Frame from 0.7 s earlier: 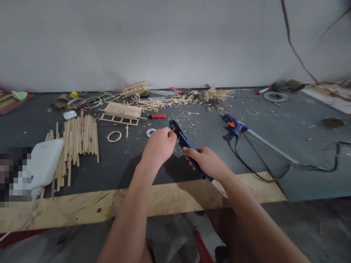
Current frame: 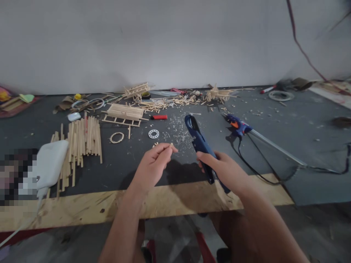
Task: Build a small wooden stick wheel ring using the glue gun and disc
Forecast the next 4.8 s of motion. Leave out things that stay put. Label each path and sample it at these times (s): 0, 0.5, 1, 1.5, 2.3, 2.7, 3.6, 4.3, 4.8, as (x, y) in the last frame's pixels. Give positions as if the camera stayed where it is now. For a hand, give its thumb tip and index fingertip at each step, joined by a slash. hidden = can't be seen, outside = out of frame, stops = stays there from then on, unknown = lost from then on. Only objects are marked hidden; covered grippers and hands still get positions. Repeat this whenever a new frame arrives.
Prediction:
blue cutting pliers: (203, 149) (180, 163) (177, 159) (182, 145) (204, 131) (211, 128) (184, 139) (178, 157) (182, 166)
short wooden stick: (170, 146) (161, 155) (161, 151) (167, 141) (167, 146) (153, 155) (151, 157) (153, 154) (159, 159)
left hand: (170, 148)/(176, 153) (161, 158)/(166, 168) (160, 156)/(167, 161) (169, 142)/(172, 148) (170, 147)/(175, 151) (157, 155)/(164, 163) (154, 158)/(160, 161) (153, 160)/(156, 165) (159, 162)/(157, 176)
right hand: (197, 151)/(202, 166) (179, 178)/(180, 162) (177, 172)/(179, 162) (184, 155)/(190, 161) (203, 140)/(215, 143) (215, 138)/(226, 126) (183, 154)/(187, 142) (181, 171)/(180, 154) (188, 182)/(185, 163)

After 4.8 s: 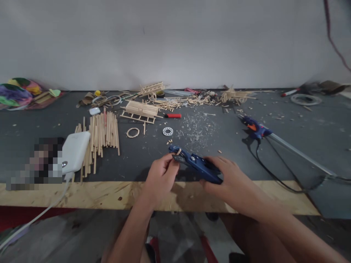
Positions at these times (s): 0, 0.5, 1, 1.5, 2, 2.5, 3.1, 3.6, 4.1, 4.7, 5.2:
blue cutting pliers: (197, 164) (198, 165) (199, 164) (196, 163) (193, 158) (194, 158) (196, 157) (204, 156) stops
short wooden stick: (177, 154) (180, 158) (181, 157) (179, 157) (177, 153) (177, 153) (176, 152) (174, 152) (153, 138) (162, 128) (157, 133)
left hand: (177, 157)/(175, 171) (181, 162)/(178, 174) (181, 160)/(180, 171) (179, 161)/(180, 171) (178, 156)/(178, 164) (179, 154)/(178, 163) (179, 153)/(181, 161) (176, 153)/(180, 161) (156, 141)/(158, 144) (158, 133)/(163, 127) (158, 135)/(160, 138)
right hand: (205, 180)/(200, 162) (205, 179)/(202, 171) (205, 177)/(205, 173) (202, 176)/(204, 174) (199, 169)/(205, 176) (200, 168)/(205, 176) (203, 167)/(208, 176) (209, 166)/(215, 175) (206, 165)/(212, 174) stops

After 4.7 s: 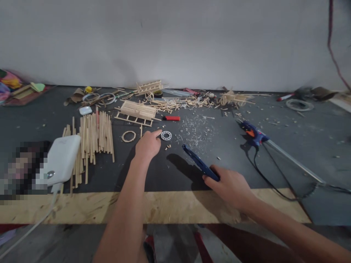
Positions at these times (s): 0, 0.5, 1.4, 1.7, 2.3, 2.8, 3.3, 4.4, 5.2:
blue cutting pliers: (202, 164) (202, 163) (204, 166) (199, 170) (197, 166) (201, 162) (212, 153) (220, 141) (213, 139)
short wooden stick: (160, 131) (155, 137) (172, 160) (173, 163) (179, 162) (186, 157) (191, 153) (193, 160) (188, 157)
left hand: (156, 138)/(161, 131) (156, 140)/(158, 142) (173, 164)/(177, 165) (175, 167)/(179, 174) (180, 168)/(186, 171) (187, 162)/(193, 161) (192, 156)/(197, 162) (194, 164)/(198, 173) (187, 162)/(193, 166)
right hand: (206, 175)/(211, 181) (206, 174)/(210, 179) (209, 182)/(210, 185) (203, 185)/(204, 177) (203, 180)/(207, 179) (208, 175)/(213, 178) (214, 164)/(219, 173) (203, 161)/(205, 164) (198, 156)/(198, 157)

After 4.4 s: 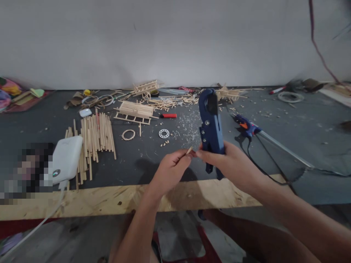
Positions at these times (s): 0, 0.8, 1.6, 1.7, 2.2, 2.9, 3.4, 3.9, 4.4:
blue cutting pliers: (212, 131) (206, 130) (194, 154) (194, 154) (192, 154) (190, 155) (190, 157) (198, 156) (200, 149)
short wooden stick: (189, 151) (184, 149) (174, 149) (174, 148) (173, 148) (172, 148) (172, 150) (168, 149) (167, 147)
left hand: (190, 154)/(194, 162) (183, 153)/(189, 157) (176, 150)/(175, 161) (175, 150)/(175, 161) (173, 150)/(171, 162) (171, 151)/(175, 159) (173, 152)/(175, 161) (169, 151)/(174, 156) (168, 150)/(173, 154)
right hand: (197, 151)/(200, 154) (193, 147)/(193, 149) (200, 166)/(200, 161) (199, 166)/(200, 161) (197, 166)/(198, 161) (196, 165)/(201, 168) (196, 166)/(201, 173) (203, 164)/(209, 171) (206, 161)/(210, 166)

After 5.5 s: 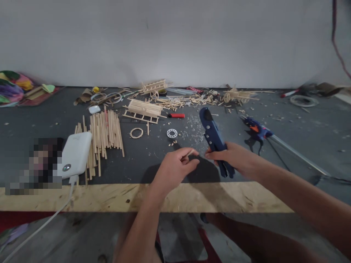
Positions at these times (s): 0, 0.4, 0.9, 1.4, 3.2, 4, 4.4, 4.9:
blue cutting pliers: (215, 140) (208, 144) (201, 136) (180, 118) (237, 101) (199, 154) (196, 154) (194, 150)
short wooden stick: (190, 154) (192, 157) (178, 148) (149, 140) (156, 137) (178, 149) (177, 149) (173, 145)
left hand: (197, 160)/(198, 158) (202, 162)/(203, 164) (184, 152)/(184, 154) (156, 140)/(155, 147) (157, 139)/(160, 144) (182, 150)/(186, 160) (179, 152)/(186, 155) (175, 144)/(179, 152)
right hand: (205, 154)/(207, 155) (200, 159)/(200, 159) (190, 149)/(192, 150) (181, 135)/(183, 132) (226, 111)/(232, 116) (203, 167)/(204, 157) (202, 165)/(207, 165) (200, 160)/(205, 166)

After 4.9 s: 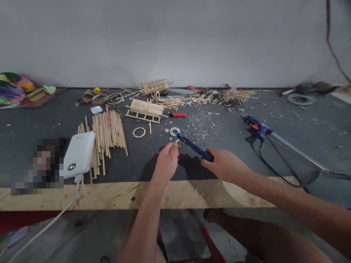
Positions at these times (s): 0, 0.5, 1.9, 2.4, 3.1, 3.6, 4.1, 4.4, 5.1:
blue cutting pliers: (196, 148) (198, 148) (204, 147) (208, 154) (209, 152) (220, 152) (222, 152) stops
short wooden stick: (176, 143) (178, 142) (170, 144) (148, 132) hidden hidden hidden hidden hidden
left hand: (178, 142)/(182, 150) (181, 143)/(184, 147) (171, 144)/(174, 150) (151, 134)/(151, 129) (156, 131)/(156, 132) (173, 142)/(173, 145) (175, 142)/(174, 144) (175, 141)/(172, 144) (170, 148)/(169, 148)
right hand: (202, 158)/(207, 164) (204, 160)/(206, 159) (210, 158)/(216, 163) (213, 164)/(218, 170) (214, 163)/(217, 167) (217, 158)/(221, 168) (218, 156)/(219, 163) stops

